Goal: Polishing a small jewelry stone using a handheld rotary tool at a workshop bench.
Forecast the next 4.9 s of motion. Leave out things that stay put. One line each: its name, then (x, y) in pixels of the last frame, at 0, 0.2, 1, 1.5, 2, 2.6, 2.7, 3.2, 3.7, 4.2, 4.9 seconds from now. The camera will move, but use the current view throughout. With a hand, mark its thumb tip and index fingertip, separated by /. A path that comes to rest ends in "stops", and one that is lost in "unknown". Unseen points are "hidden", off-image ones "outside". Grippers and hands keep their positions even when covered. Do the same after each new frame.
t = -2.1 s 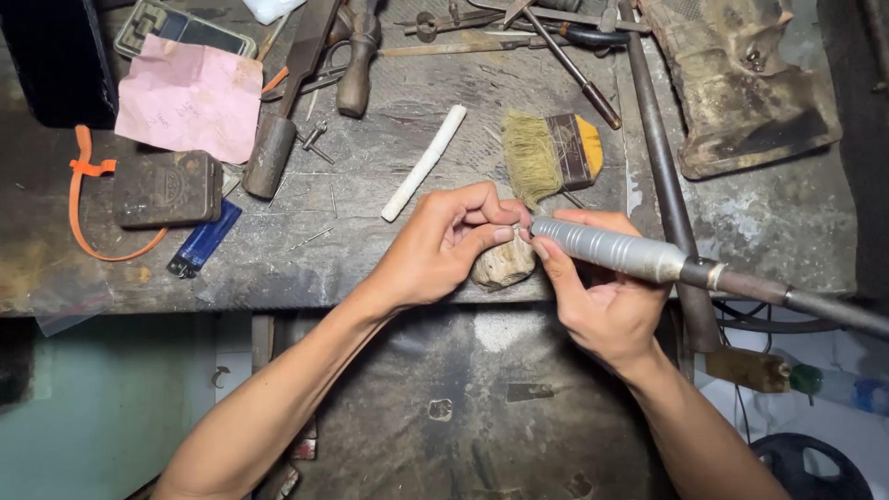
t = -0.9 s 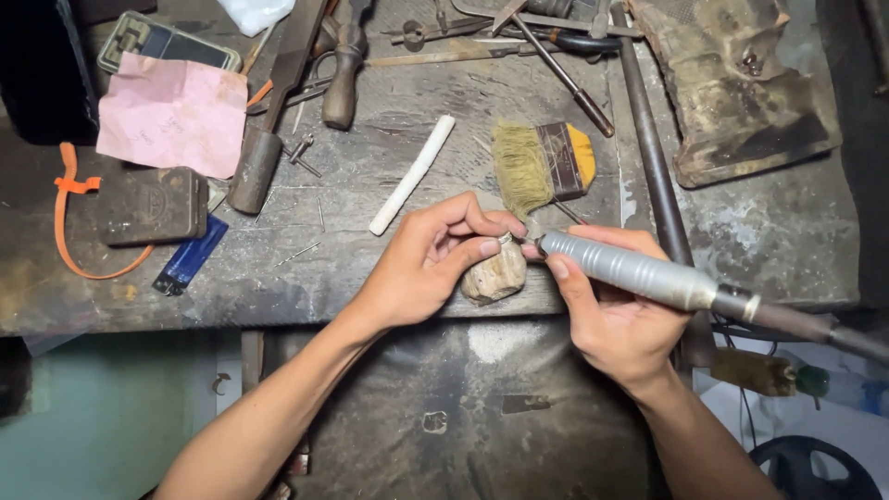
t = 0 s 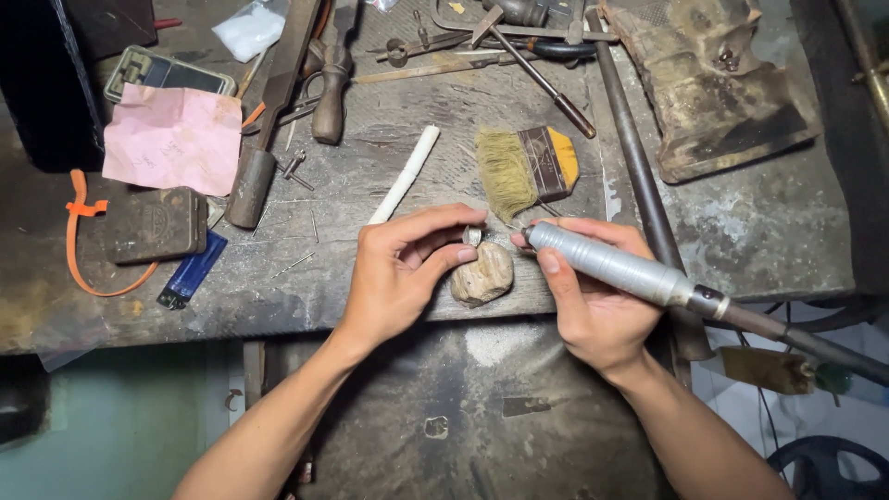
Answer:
left hand: (478, 253)/(483, 217) (472, 245)/(486, 244) (474, 253)/(467, 222) (462, 232)/(478, 226) (476, 248)/(474, 223) (474, 248)/(475, 220) (475, 247)/(474, 221) (475, 247)/(478, 221) (473, 247)/(477, 216) (472, 248)/(479, 223) (467, 246)/(473, 223)

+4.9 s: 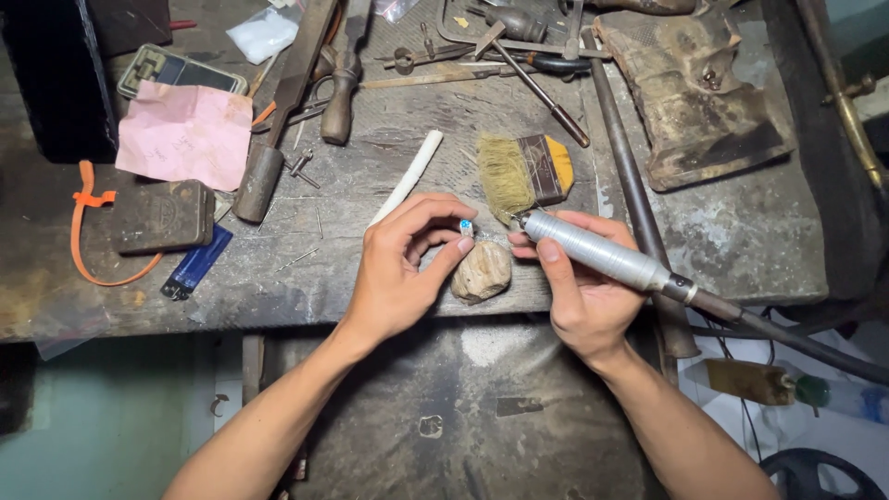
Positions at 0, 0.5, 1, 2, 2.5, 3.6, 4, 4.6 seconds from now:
silver rotary tool handpiece: (603, 256) (602, 253) (602, 250) (604, 249) (603, 249) (608, 238) (623, 222) (594, 242)
silver ring with blue stone: (467, 228) (475, 231) (473, 249) (468, 237) (463, 233) (451, 226) stops
white wax stick: (411, 181) (411, 181) (411, 181) (411, 181) (411, 181) (411, 181) (411, 181) (458, 211)
left hand: (469, 240)/(475, 219) (464, 237)/(467, 238) (460, 226)/(474, 230) (472, 249)/(469, 245) (470, 247)/(470, 240) (462, 234)/(458, 239) (452, 227)/(439, 214) (450, 230)/(459, 215)
right hand: (542, 243)/(562, 217) (542, 240)/(563, 216) (542, 239)/(562, 215) (544, 238)/(565, 214) (545, 239)/(564, 213) (553, 231)/(567, 206) (576, 214)/(586, 189) (546, 239)/(557, 216)

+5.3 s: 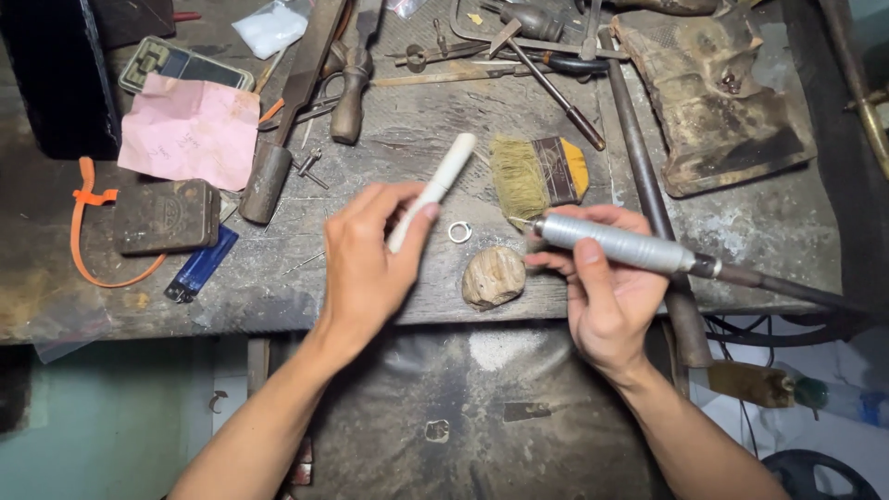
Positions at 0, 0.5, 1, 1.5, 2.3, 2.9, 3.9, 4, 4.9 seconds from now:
silver rotary tool handpiece: (621, 246) (642, 245) (622, 259) (615, 263) stops
silver ring with blue stone: (458, 232) (477, 232) (496, 247) stops
white wax stick: (432, 193) (368, 154) stops
left hand: (432, 211)/(427, 189) (486, 239)/(482, 224) (486, 257)/(494, 253) (490, 254)/(503, 246) (494, 251)/(485, 259) stops
right hand: (577, 244)/(586, 214) (604, 243)/(624, 221) (568, 257)/(590, 235) (557, 261)/(583, 237) (557, 260)/(583, 240) (558, 260)/(583, 239) (549, 261)/(578, 239) stops

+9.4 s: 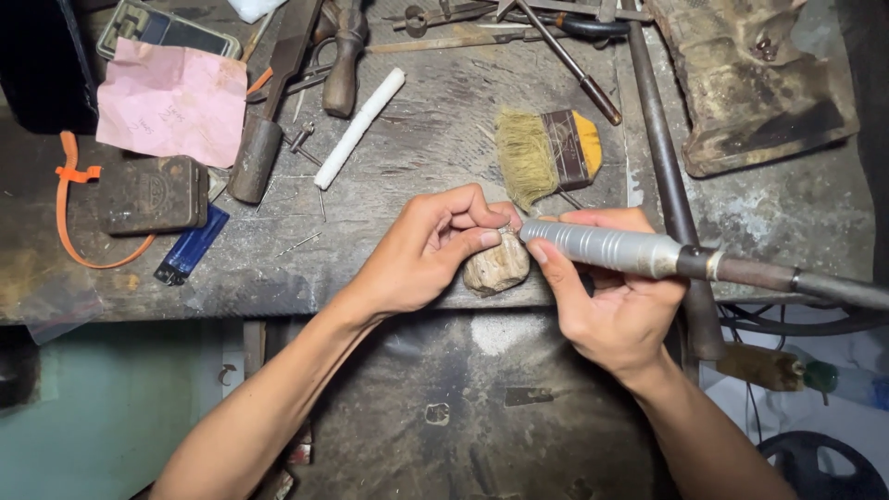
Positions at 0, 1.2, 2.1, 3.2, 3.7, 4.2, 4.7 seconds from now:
silver rotary tool handpiece: (614, 249) (610, 254) (611, 255) (646, 266) (664, 276) (657, 272) (640, 276)
silver ring with blue stone: (506, 232) (508, 232) (508, 232) (505, 228) (501, 224) (497, 221) (485, 213)
left hand: (495, 232)/(479, 241) (497, 232)/(477, 240) (498, 233)/(478, 242) (494, 230)/(493, 236) (492, 232)/(478, 231) (487, 224)/(488, 224) (490, 232)/(502, 204)
right hand: (536, 245)/(571, 226) (531, 248)/(565, 229) (530, 248)/(564, 229) (562, 250)/(602, 229) (583, 256)/(620, 235) (577, 250)/(620, 229) (565, 260)/(599, 239)

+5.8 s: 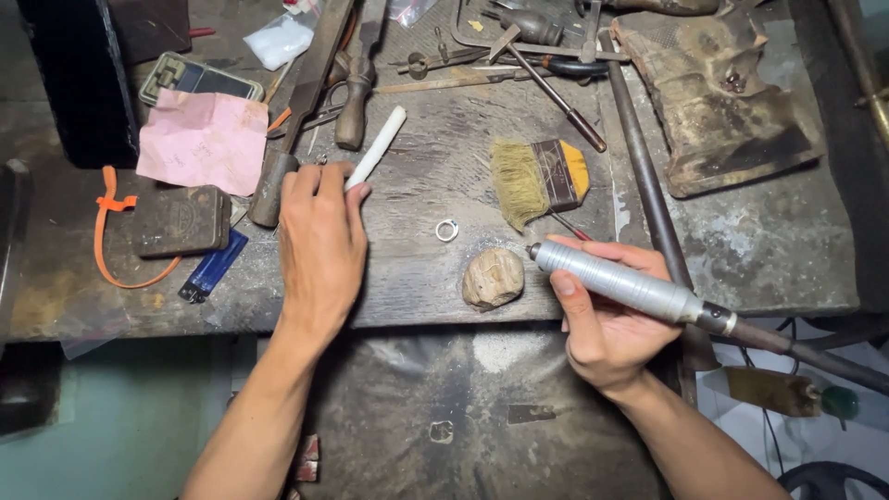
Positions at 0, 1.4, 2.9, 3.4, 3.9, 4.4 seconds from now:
silver rotary tool handpiece: (626, 286) (635, 267) (617, 265) stops
silver ring with blue stone: (446, 231) hidden (501, 247) stops
white wax stick: (371, 157) (394, 161) stops
left hand: (359, 182)/(352, 174) (451, 240)/(459, 214) (491, 247)/(493, 254) (494, 248)/(488, 252) stops
right hand: (557, 271)/(591, 249) (590, 258)/(609, 239) (559, 259)/(583, 239) (557, 261)/(584, 239) stops

